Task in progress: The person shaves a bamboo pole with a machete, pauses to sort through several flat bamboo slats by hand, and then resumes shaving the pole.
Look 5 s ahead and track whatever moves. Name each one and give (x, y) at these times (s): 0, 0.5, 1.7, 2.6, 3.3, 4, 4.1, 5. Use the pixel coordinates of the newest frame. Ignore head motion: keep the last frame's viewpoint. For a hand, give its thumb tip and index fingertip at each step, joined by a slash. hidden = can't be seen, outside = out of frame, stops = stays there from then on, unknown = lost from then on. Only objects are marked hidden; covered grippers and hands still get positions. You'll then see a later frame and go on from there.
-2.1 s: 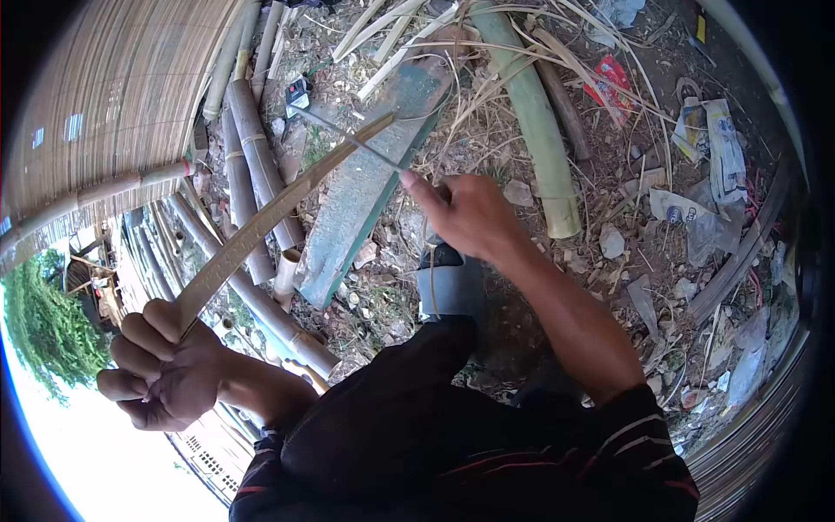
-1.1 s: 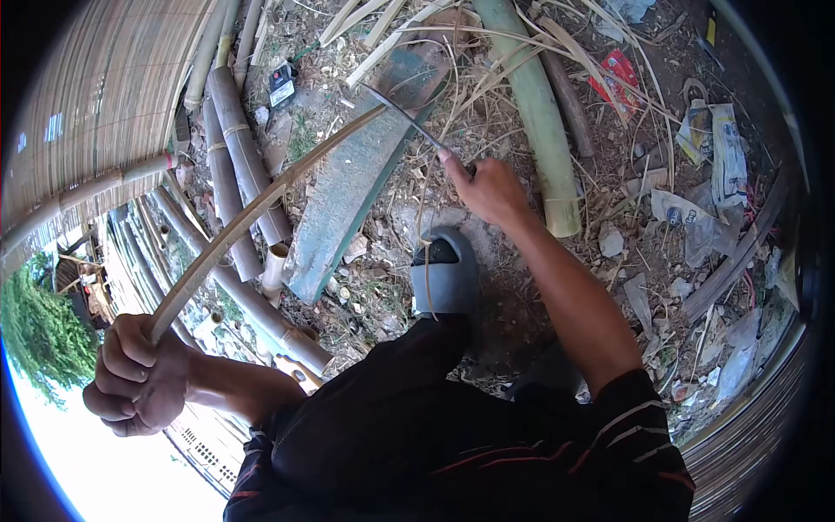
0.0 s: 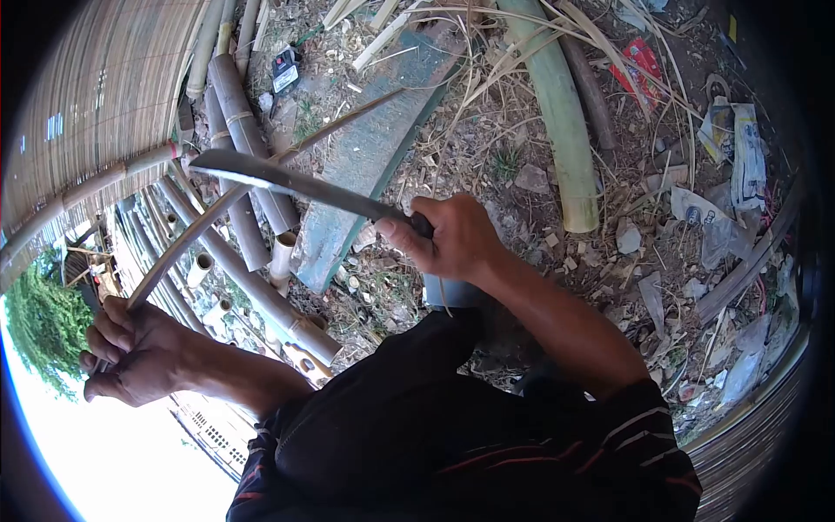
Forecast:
machete: (320, 192) (346, 164) (474, 102) (482, 108) (272, 299) (373, 178) (360, 196) (244, 380)
bamboo slat with grey back: (254, 177) (265, 169) (351, 135) (186, 188) (276, 281) (292, 245) (291, 238) (262, 252)
left hand: (83, 397)/(97, 362) (84, 393)/(96, 356) (362, 144)/(339, 123) (38, 346)/(26, 270) outside outside/(192, 520) outside/(188, 513) outside/(127, 476)
right hand: (386, 207)/(431, 231) (408, 191)/(455, 215) (516, 158)/(528, 206) (516, 174)/(534, 218) (347, 349)/(413, 334) (410, 247)/(450, 251) (409, 264)/(450, 265) (333, 392)/(405, 362)

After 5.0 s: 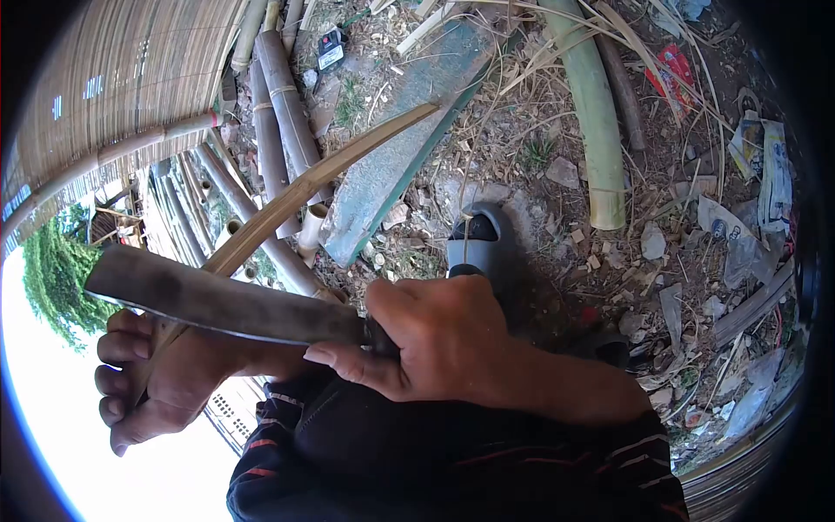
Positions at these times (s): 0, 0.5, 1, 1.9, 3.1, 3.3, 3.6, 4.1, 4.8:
machete: (254, 311) (308, 218) (354, 153) (386, 150) (414, 123) (437, 130) (472, 121) (321, 192) (501, 125)
bamboo slat with grey back: (294, 196) (293, 193) (297, 188) (292, 180) (283, 176) (282, 175) (283, 175) (286, 213) (302, 184)
left hand: (113, 449)/(115, 391) (119, 437)/(130, 393) (109, 419)/(126, 381) (98, 390)/(110, 351) (90, 356)/(103, 337) (86, 349)/(99, 332) (91, 361)/(104, 340) (100, 389)/(95, 399) (188, 267)/(194, 259)
right hand: (339, 333)/(416, 317) (369, 293)/(432, 287) (392, 205)/(442, 216) (453, 169)/(493, 196) (426, 181)/(465, 213) (461, 174)/(495, 209) (499, 153)/(534, 198) (402, 247)/(461, 261) (508, 199)/(536, 215)

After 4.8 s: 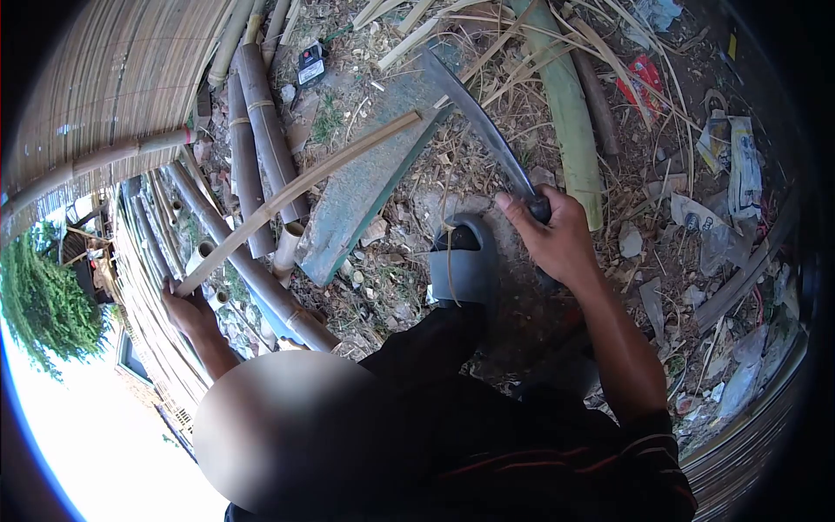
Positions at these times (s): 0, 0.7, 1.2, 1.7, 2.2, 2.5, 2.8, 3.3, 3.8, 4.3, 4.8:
machete: (489, 133) (498, 123) (487, 124) (385, 166) (258, 158) (309, 146) (303, 163) (387, 156) (413, 160) (471, 161) (505, 157)
bamboo slat with grey back: (280, 200) (351, 205) (242, 146) (184, 136) (196, 132) (215, 179) (237, 183) (260, 164) (257, 172) (364, 215) (737, 248)
left hand: (164, 284)/(170, 277) (411, 155)/(402, 131) (182, 81)/(185, 60) (62, 146)/(66, 96) (60, 195)/(45, 184) (71, 274)/(61, 261) (87, 300)/(81, 276) (84, 276)/(82, 261) (76, 315)/(75, 290) (78, 211)/(92, 197) (549, 170)/(560, 144)
right hand: (499, 203)/(523, 218) (508, 197)/(527, 211) (512, 221)/(530, 230) (468, 295)/(500, 278) (357, 292)/(403, 281) (360, 226)/(384, 231) (370, 220)/(388, 216) (436, 206)/(445, 201) (471, 205)/(478, 199) (547, 294)/(613, 207) (677, 351)/(687, 346)

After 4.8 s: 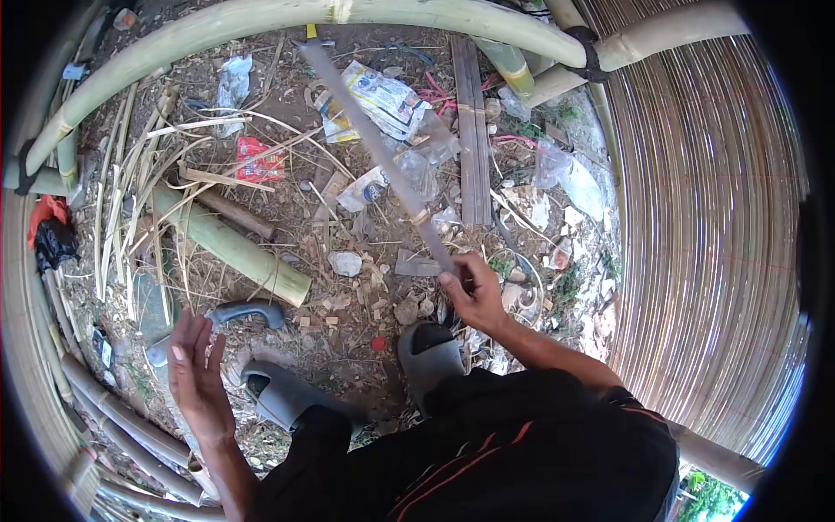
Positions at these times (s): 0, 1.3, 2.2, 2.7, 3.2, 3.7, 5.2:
bamboo slat with grey back: (391, 170) (459, 130) (354, 237) (268, 250) (444, 134) (458, 119) hidden
bamboo slat with grey back: (130, 215) (130, 215) (130, 215) (130, 215) (130, 215) (130, 215) (127, 273)
short green bamboo pole: (228, 245) (228, 245) (228, 245) (228, 245) (228, 245) (228, 245) (192, 251)
left hand: (166, 351)/(181, 315) (211, 357)/(218, 340) (259, 323)/(217, 269) (290, 298)/(297, 298) (324, 310)/(323, 293) (310, 311)/(311, 300) (128, 328)/(123, 328)
right hand: (437, 284)/(443, 269) (446, 160)/(473, 152) (434, 218)/(432, 208) (355, 337)/(351, 312) (442, 215)/(441, 211) (454, 204)/(470, 187) (268, 302)/(261, 255)

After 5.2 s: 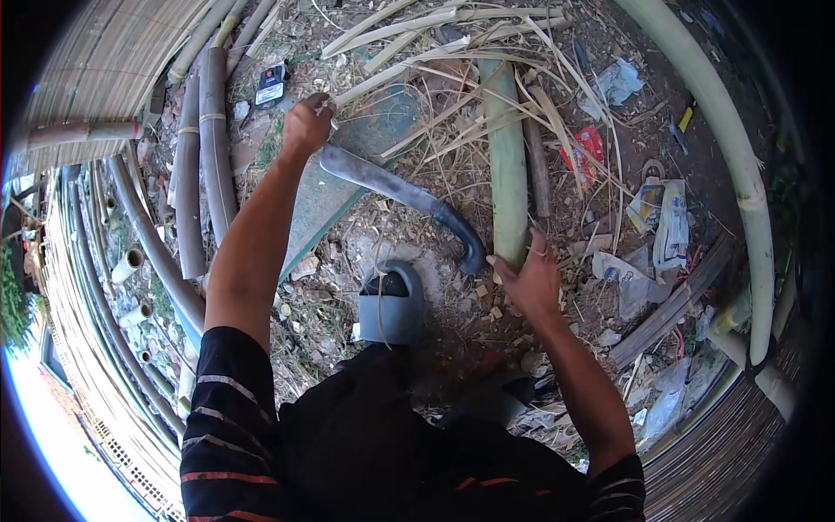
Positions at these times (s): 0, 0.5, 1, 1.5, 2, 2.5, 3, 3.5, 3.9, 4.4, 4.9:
machete: (404, 192) (404, 192) (409, 192) (420, 206) (479, 195) (197, 299) (241, 283) (329, 194) (390, 192) (210, 350) (276, 244)
bamboo slat with grey back: (391, 73) (396, 52) (213, 177) (207, 301) (195, 258) (333, 373) (358, 278) (337, 232) (319, 234) (413, 313) (320, 283)
short green bamboo pole: (508, 159) (538, 155) (565, 196) stops
left hand: (333, 107)/(323, 99) (336, 83)/(325, 83) unknown
right hand: (497, 261)/(535, 228) (535, 249)/(571, 221) (446, 269)/(450, 239) (474, 269)/(481, 228) (483, 309)/(509, 280) (339, 355)/(385, 329) (367, 327)/(404, 318) (394, 254)/(420, 263) (425, 237)/(447, 252) (365, 366)/(414, 355) (348, 343)/(405, 339)

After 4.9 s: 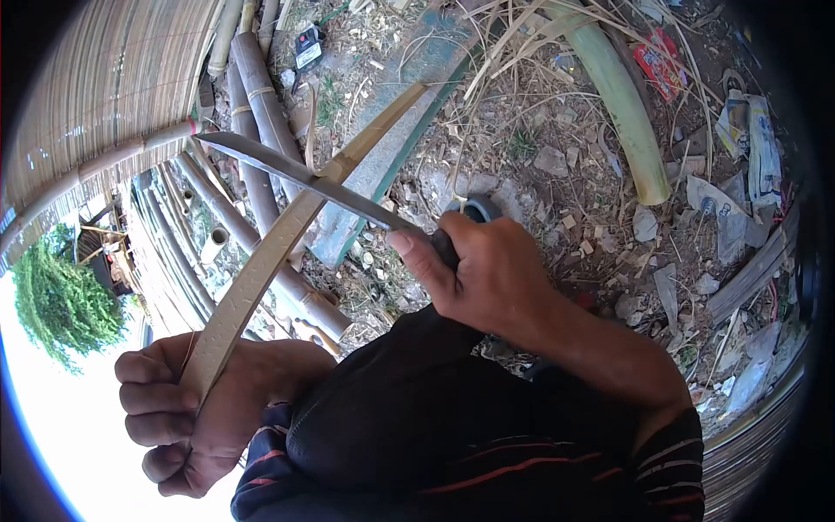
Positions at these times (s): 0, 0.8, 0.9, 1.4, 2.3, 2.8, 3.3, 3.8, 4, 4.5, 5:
machete: (333, 192) (398, 140) (386, 167) (463, 124) (353, 158) (460, 104) (393, 105) (302, 212) (386, 117) (487, 98) (499, 115)
bamboo slat with grey back: (300, 213) (330, 179) (327, 181) (320, 177) (300, 194) (308, 172) (286, 154) (280, 158) (286, 154) (289, 161) (380, 152)
left hand: (153, 481)/(193, 451) (152, 469)/(196, 446) (160, 460)/(196, 437) (121, 442)/(157, 428) (130, 408)/(157, 418) (122, 381)/(148, 399) (87, 406)/(99, 370) (95, 388)/(113, 359) (97, 383)/(116, 353) (168, 294)/(186, 273) (359, 179)/(335, 156)
right hand: (391, 285)/(462, 278) (439, 201)/(483, 211) (451, 184)/(490, 195) (490, 157)/(523, 177) (404, 227)/(461, 243) (481, 153)/(516, 180) (447, 164)/(492, 200) (389, 218)/(432, 221) (441, 163)/(473, 187) (521, 122)/(550, 170) (531, 142)/(544, 189)

